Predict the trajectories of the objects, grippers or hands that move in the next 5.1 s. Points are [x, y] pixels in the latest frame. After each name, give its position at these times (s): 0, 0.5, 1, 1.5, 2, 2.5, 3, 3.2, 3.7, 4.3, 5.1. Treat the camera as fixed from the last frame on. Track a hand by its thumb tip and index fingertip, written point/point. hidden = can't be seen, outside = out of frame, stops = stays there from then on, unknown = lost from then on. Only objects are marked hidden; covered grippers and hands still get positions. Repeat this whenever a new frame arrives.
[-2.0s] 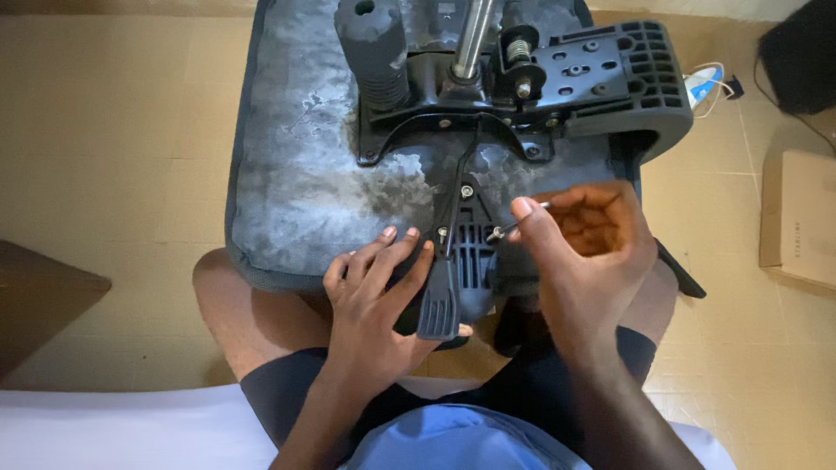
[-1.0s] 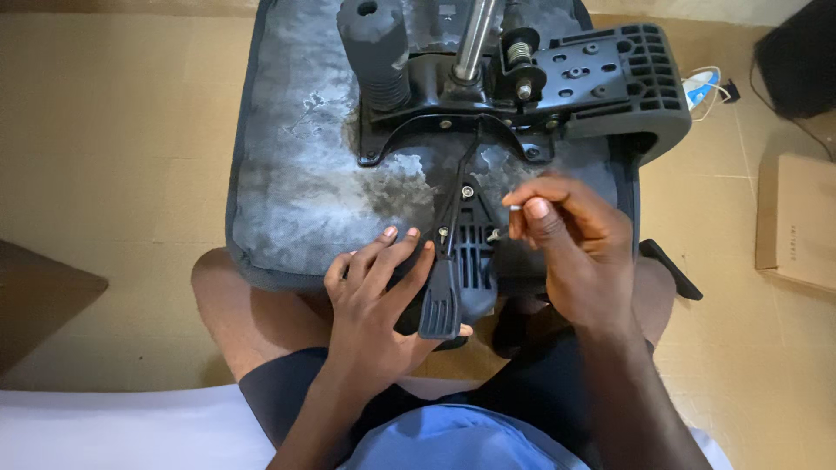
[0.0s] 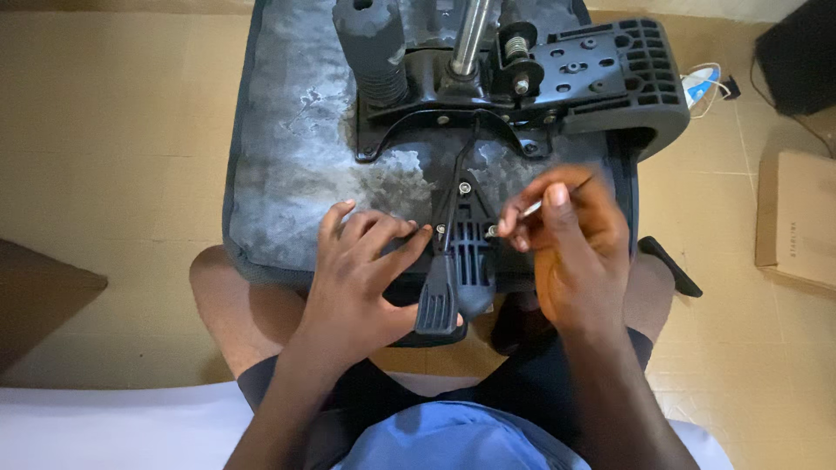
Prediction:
silver hex key: [528, 211] [544, 202] [532, 224] [529, 213] [530, 207] [520, 207] [530, 203] [541, 208] [523, 199] [561, 188] [568, 211]
silver socket bolt: [491, 232] [496, 232] [498, 233] [498, 231] [496, 231] [497, 231] [498, 230] [496, 231] [496, 228] [500, 229] [525, 219]
left hand: [446, 305]/[426, 234] [443, 301]/[428, 236] [442, 303]/[429, 238] [446, 302]/[427, 238] [446, 304]/[429, 238] [444, 301]/[429, 235] [445, 300]/[428, 238] [448, 304]/[428, 239] [452, 312]/[428, 239] [443, 300]/[429, 240] [459, 322]/[431, 238]
right hand: [558, 188]/[536, 191] [537, 205]/[555, 190] [512, 217]/[523, 224] [555, 219]/[541, 190] [557, 184]/[553, 185] [536, 206]/[523, 203] [561, 191]/[556, 178] [570, 184]/[550, 175] [539, 200]/[529, 191] [549, 224]/[536, 203] [537, 240]/[532, 213]

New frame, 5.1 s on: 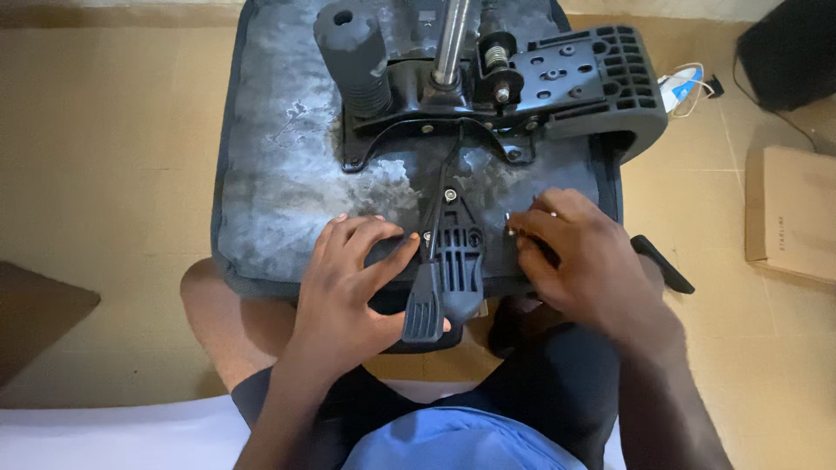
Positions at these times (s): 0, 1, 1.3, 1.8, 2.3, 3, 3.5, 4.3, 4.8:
silver hex key: [549, 214] [472, 175] [470, 178] [467, 152] [461, 169] [484, 170] [464, 168] [484, 172] [464, 177]
silver socket bolt: [508, 223] [490, 221] stops
left hand: [445, 327]/[415, 245] [427, 307]/[413, 244] [424, 307]/[414, 242] [431, 307]/[415, 245] [433, 308]/[414, 243] [428, 306]/[414, 244] [427, 302]/[411, 245] [444, 323]/[414, 244] [439, 321]/[412, 246]
right hand: [519, 244]/[514, 218] [498, 156]/[477, 146] [488, 164]/[481, 149] [473, 139]/[477, 140] [475, 155]/[465, 164] [510, 135]/[498, 133] [476, 165]/[469, 153] [494, 144]/[490, 140] [476, 174]/[462, 177]

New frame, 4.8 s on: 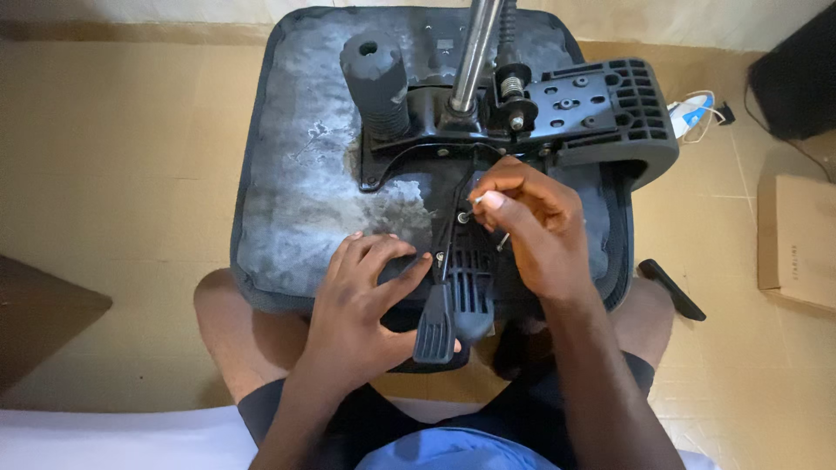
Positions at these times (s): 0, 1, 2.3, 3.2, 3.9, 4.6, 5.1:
right hand: [491, 198]/[477, 200] [503, 174]/[490, 170] [489, 205]/[491, 184] [516, 184]/[491, 180] [487, 203]/[470, 193] [465, 228]/[499, 193] [505, 192]/[486, 186]

